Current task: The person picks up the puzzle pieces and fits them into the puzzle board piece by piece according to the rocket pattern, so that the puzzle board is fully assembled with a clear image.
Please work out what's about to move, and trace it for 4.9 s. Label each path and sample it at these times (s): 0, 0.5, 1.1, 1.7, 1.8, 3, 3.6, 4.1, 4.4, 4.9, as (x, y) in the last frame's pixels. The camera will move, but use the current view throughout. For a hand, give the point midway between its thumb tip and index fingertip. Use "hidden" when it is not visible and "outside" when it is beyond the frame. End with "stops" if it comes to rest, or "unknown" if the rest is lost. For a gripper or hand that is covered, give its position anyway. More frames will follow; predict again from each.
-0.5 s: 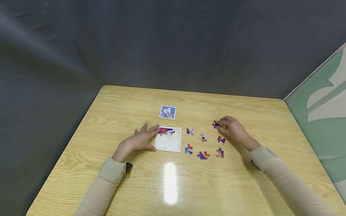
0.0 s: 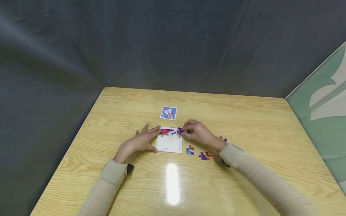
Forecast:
right hand: (186, 133) (181, 135) (181, 135) (180, 135) (180, 135) (187, 126) (199, 133) (196, 133) (195, 134) (193, 136)

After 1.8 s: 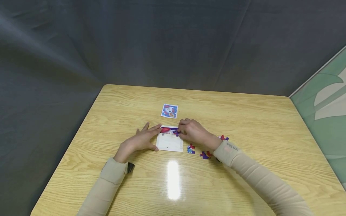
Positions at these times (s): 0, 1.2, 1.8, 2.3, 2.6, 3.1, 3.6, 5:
right hand: (182, 134) (189, 125) (200, 132) (197, 132) (196, 133) stops

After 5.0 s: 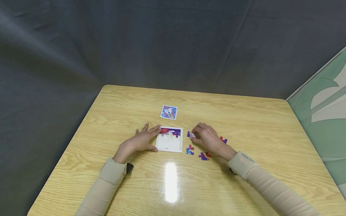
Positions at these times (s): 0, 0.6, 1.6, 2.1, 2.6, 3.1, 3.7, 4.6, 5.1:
purple and white edge puzzle piece: (191, 135) (190, 138) (190, 139) (190, 139) (189, 138) (181, 140) (167, 141) (161, 139) (162, 137)
right hand: (195, 136) (194, 138) (194, 140) (194, 141) (193, 139) (185, 142) (172, 142) (166, 141) (166, 140)

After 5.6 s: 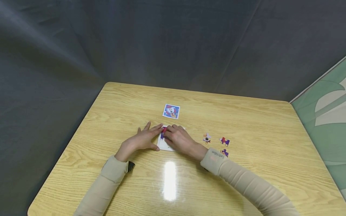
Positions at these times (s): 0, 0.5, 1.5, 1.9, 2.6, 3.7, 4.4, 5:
right hand: (168, 138) (171, 138) (202, 139) (204, 143) (210, 140) stops

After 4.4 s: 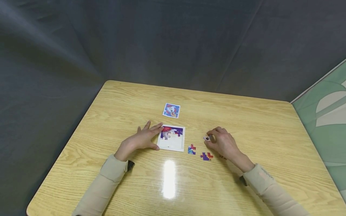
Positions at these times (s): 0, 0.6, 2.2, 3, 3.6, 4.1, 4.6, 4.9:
right hand: (210, 139) (209, 140) (207, 141) (207, 139) (207, 140) (205, 140) (205, 140) (202, 140)

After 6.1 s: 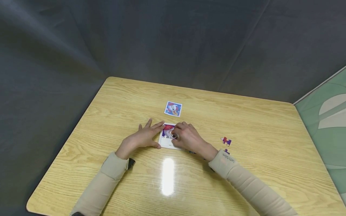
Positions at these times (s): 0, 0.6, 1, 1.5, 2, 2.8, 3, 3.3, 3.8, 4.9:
red and purple edge puzzle piece: (227, 141) (227, 141) (227, 141) (227, 141) (227, 141) (228, 139) (228, 138) (228, 138) (226, 135) (224, 133)
right hand: (177, 137) (176, 137) (176, 137) (175, 137) (191, 126) (233, 141) (232, 140) (230, 139) (231, 138) (225, 135)

